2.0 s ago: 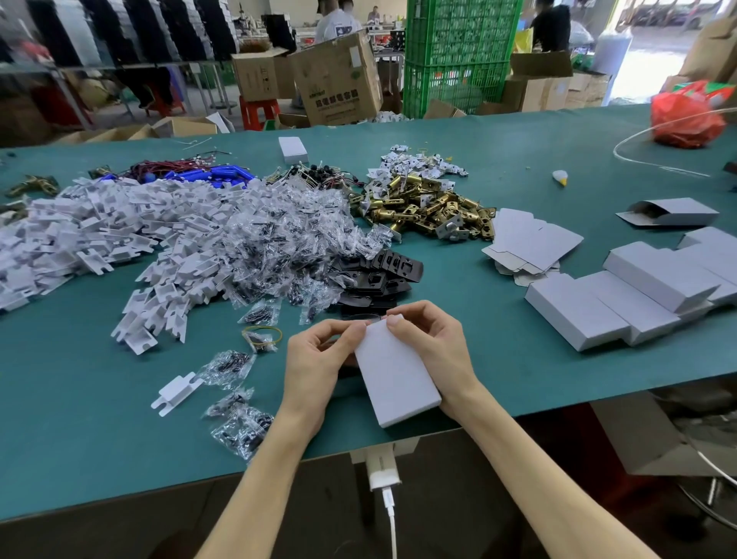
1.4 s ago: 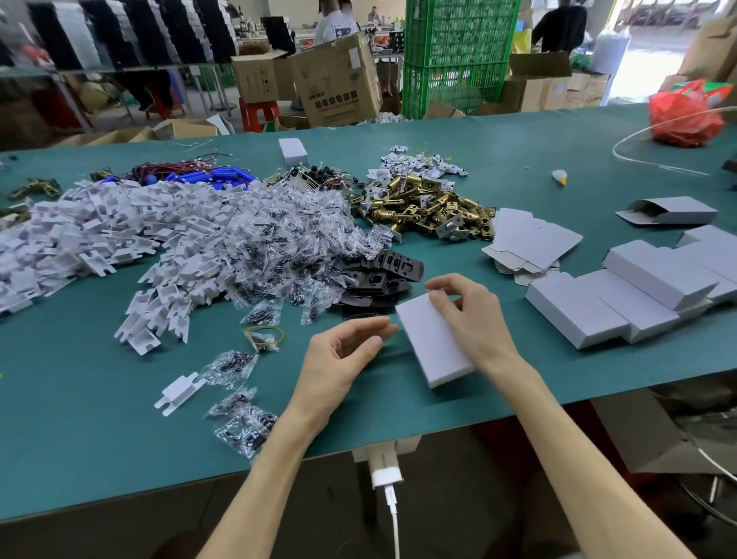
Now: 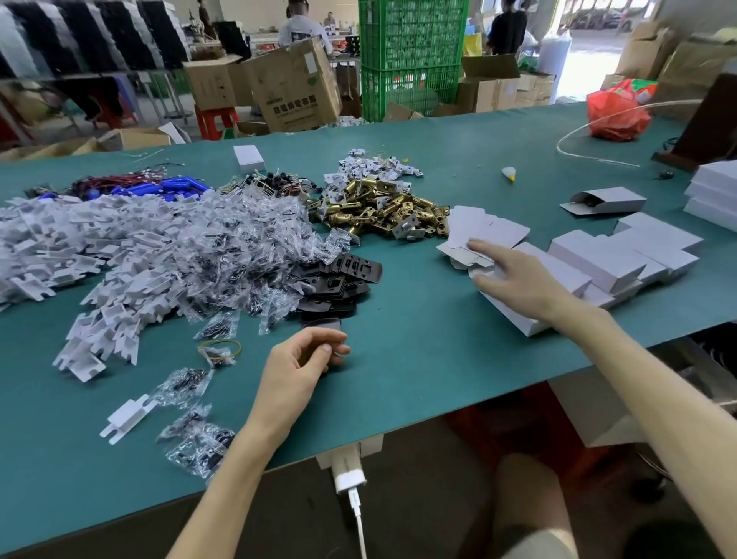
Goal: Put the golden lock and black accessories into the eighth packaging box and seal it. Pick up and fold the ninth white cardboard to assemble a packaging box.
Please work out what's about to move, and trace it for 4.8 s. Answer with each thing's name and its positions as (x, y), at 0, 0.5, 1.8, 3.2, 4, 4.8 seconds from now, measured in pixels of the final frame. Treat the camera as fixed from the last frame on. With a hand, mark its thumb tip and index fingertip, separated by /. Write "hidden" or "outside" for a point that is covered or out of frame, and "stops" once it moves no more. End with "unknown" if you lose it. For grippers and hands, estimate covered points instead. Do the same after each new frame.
white cardboard box: (552, 271) (580, 274) (566, 272) stops
white folding carton: (470, 227) (470, 227) (461, 221) (301, 297) (313, 303) (330, 313)
left hand: (327, 348)/(342, 339) (326, 348)/(342, 340) (323, 339)/(338, 334) (276, 280)/(330, 278) (303, 300)/(357, 287) (317, 282)/(348, 289)
right hand: (482, 279)/(471, 248) (498, 268)/(492, 252) (465, 237)/(456, 237) (338, 336)/(342, 295) (342, 319)/(334, 318) (346, 316)/(341, 281)

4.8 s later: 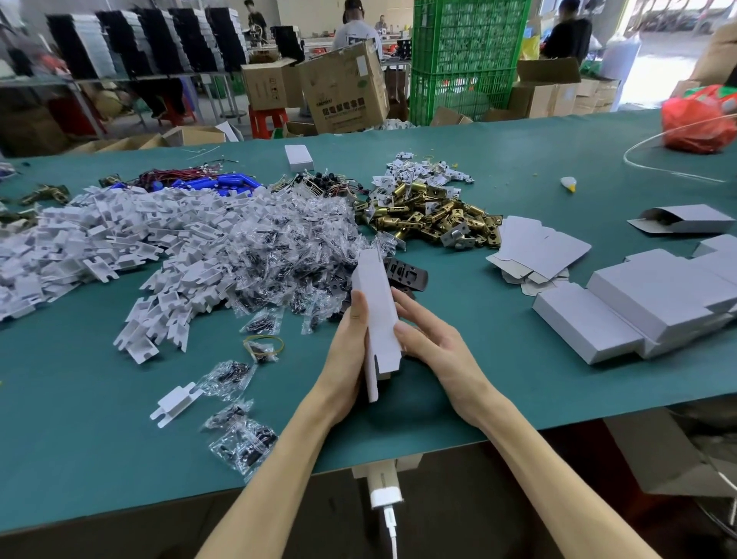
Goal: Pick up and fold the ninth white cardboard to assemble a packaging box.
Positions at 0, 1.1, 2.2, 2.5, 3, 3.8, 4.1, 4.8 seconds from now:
white folding carton: (377, 320) (406, 344) (406, 342) (402, 346) (397, 360) (408, 378) (407, 386) (410, 375)
left hand: (369, 288)/(396, 297) (392, 318)/(396, 317) (395, 313)/(386, 282) (391, 308)/(378, 270) (383, 307)/(389, 297) (383, 307)/(387, 296) (385, 312)/(390, 324) (371, 311)/(373, 316)
right hand: (395, 325)/(390, 288) (422, 307)/(414, 317) (415, 311)/(431, 278) (417, 311)/(423, 280) (415, 313)/(411, 303) (414, 320)/(415, 299) (407, 327)/(405, 316) (404, 322)/(402, 304)

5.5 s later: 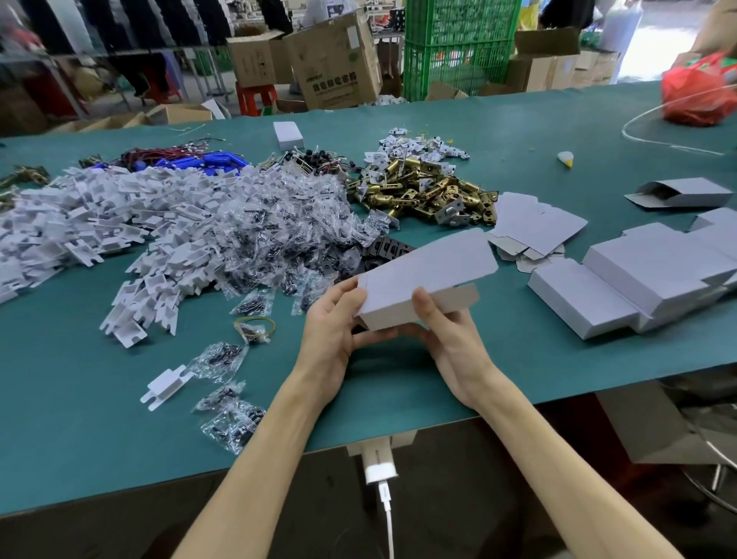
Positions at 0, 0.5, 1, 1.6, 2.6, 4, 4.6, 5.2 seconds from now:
white folding carton: (421, 280) (425, 283) (424, 284) (423, 283) (425, 283) (405, 292) (397, 265) (378, 288)
left hand: (366, 288)/(370, 279) (365, 291)/(375, 280) (364, 287)/(376, 279) (363, 288)/(373, 282) (364, 289)/(379, 283) (369, 299)/(383, 285) (364, 280)/(385, 288) (349, 279)/(371, 293)
right hand: (415, 288)/(407, 270) (428, 282)/(414, 269) (423, 288)/(412, 266) (423, 291)/(410, 268) (411, 296)/(404, 277) (364, 345)/(391, 270) (399, 297)/(397, 291) (392, 303)/(388, 291)

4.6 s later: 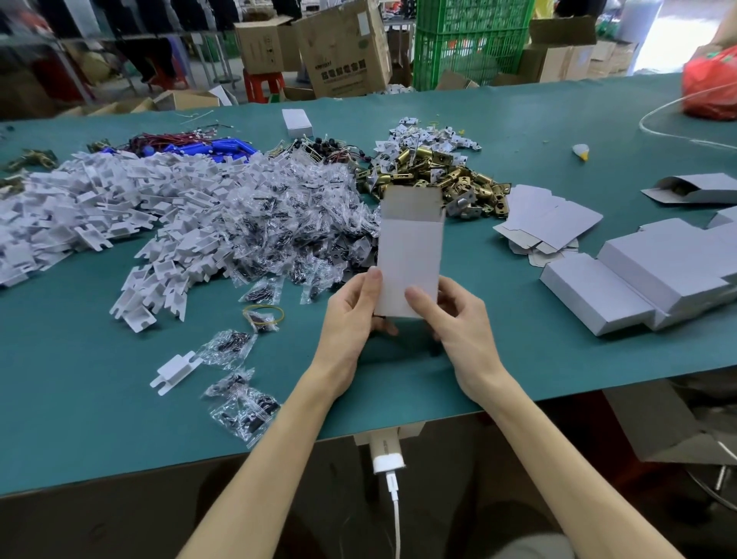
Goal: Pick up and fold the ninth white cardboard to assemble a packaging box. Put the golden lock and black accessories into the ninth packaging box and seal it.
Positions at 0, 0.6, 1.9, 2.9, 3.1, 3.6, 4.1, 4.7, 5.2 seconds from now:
white folding carton: (409, 256) (389, 278) (391, 282) (397, 281) (393, 280) (395, 285) (395, 281) (398, 286) (405, 284)
golden lock latch: hidden hidden hidden (448, 254) (452, 296) (446, 304) (462, 280) (465, 278) (476, 286)
left hand: (375, 270)/(396, 278) (359, 268)/(380, 283) (381, 277)/(378, 285) (389, 283)/(387, 283) (383, 280)/(382, 283) (383, 280)/(384, 283) (384, 281)/(385, 282) (387, 284)/(387, 284) (392, 287)/(392, 279)
right hand: (410, 288)/(408, 282) (403, 293)/(399, 282) (418, 231)/(409, 220) (462, 247)/(450, 241) (453, 289)/(445, 282) (430, 271)/(461, 286) (460, 263)/(458, 271) (459, 282)/(458, 279) (460, 293)/(465, 266)

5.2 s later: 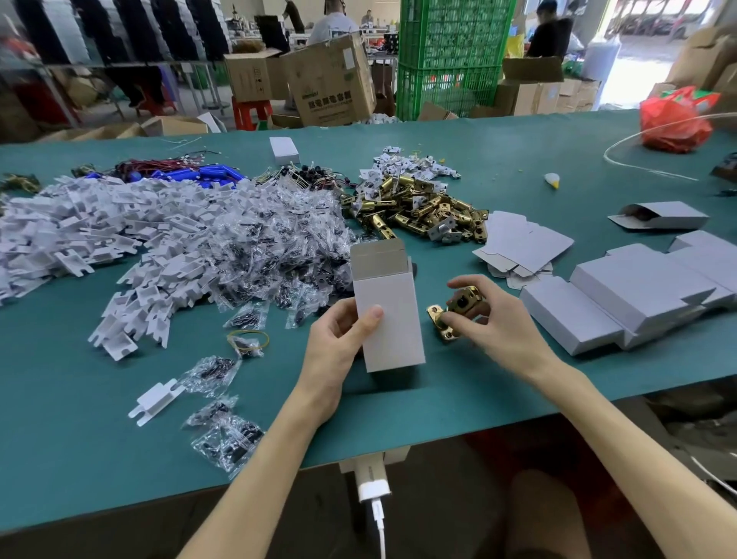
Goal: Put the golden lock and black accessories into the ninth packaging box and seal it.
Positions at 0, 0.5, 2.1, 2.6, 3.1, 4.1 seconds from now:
white folding carton: (388, 308) (393, 312) hidden hidden (405, 294) (398, 314)
golden lock latch: (457, 309) (449, 244) hidden hidden hidden hidden
white plastic insert: hidden hidden hidden hidden (291, 264) (410, 262)
right hand: (442, 316)/(446, 290) (444, 224)/(459, 230) (186, 347)/(192, 320) (180, 332)/(168, 322) (278, 272)/(287, 281) (389, 260)/(400, 251)

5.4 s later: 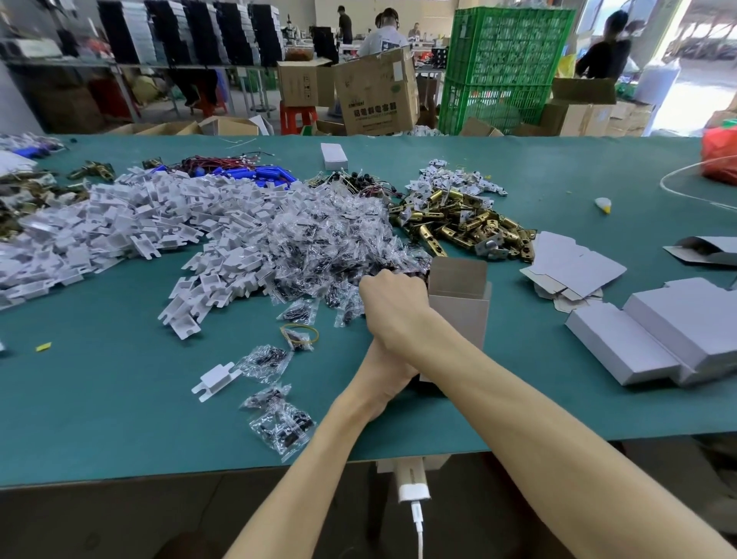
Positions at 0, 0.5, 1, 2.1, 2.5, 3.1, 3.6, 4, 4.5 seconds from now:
white folding carton: (458, 313) (459, 314) (459, 314) (453, 331) (452, 329) (453, 311) (451, 312) (451, 327) (451, 326)
small clear bag of black screws: (350, 307) (350, 307) (350, 307) (350, 307) (350, 307) (346, 305) (343, 304) (369, 259) (464, 272)
left hand: (426, 348)/(425, 338) (433, 350)/(429, 332) (444, 348)/(440, 333) (451, 344)/(444, 316) (450, 345)/(441, 319) (420, 355)/(421, 342) (419, 349)/(415, 343) (444, 346)/(437, 325) (447, 345)/(438, 320)
right hand: (386, 300)/(374, 302) (391, 299)/(384, 302) (390, 277)/(382, 275) (436, 283)/(459, 285) (430, 286)/(466, 306) (347, 305)/(349, 314) (361, 301)/(351, 307) (379, 252)/(368, 239) (467, 256)/(448, 253)

